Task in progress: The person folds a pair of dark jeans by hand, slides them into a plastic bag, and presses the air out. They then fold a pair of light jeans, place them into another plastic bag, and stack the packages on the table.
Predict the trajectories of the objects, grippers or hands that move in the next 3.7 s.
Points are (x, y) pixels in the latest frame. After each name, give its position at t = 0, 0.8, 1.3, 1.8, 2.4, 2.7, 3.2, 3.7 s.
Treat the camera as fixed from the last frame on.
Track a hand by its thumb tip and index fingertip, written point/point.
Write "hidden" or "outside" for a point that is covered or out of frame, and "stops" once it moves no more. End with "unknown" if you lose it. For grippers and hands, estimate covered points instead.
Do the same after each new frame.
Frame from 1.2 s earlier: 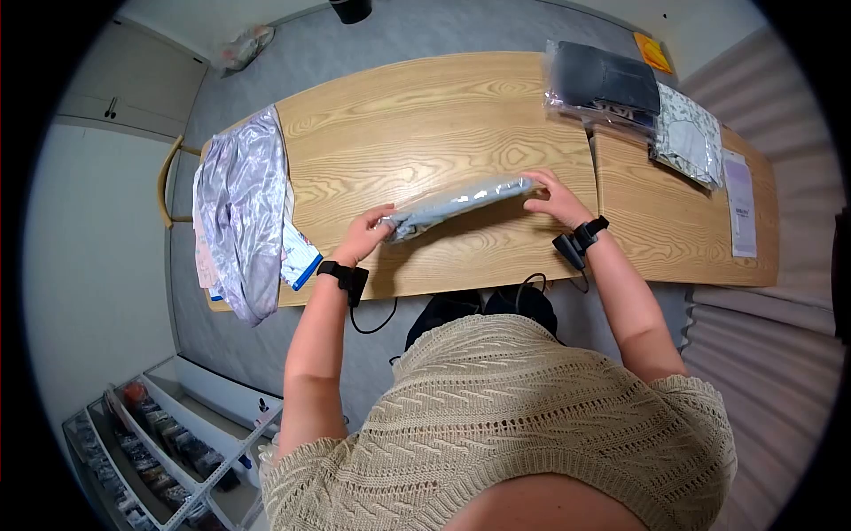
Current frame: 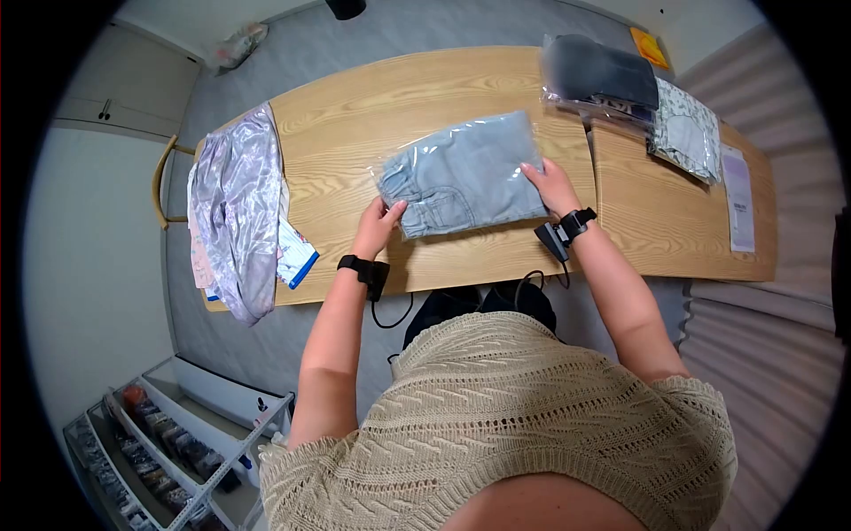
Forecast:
light blue jeans in a clear plastic bag: (463, 175) (475, 198) (475, 197) (476, 199) (486, 204) (493, 202) (554, 152) (618, 65)
left hand: (404, 200)/(401, 203) (473, 219)/(473, 187) (472, 217)/(473, 185) (454, 202)/(449, 172) (439, 224)/(430, 229) (448, 217)/(440, 227) (493, 171)/(482, 167) (568, 57)/(552, 50)
right hand: (521, 163)/(519, 161) (492, 208)/(488, 181) (492, 208)/(488, 182) (503, 209)/(498, 180) (537, 211)/(541, 202) (542, 203)/(551, 196) (609, 160)/(619, 163) (662, 95)/(666, 93)

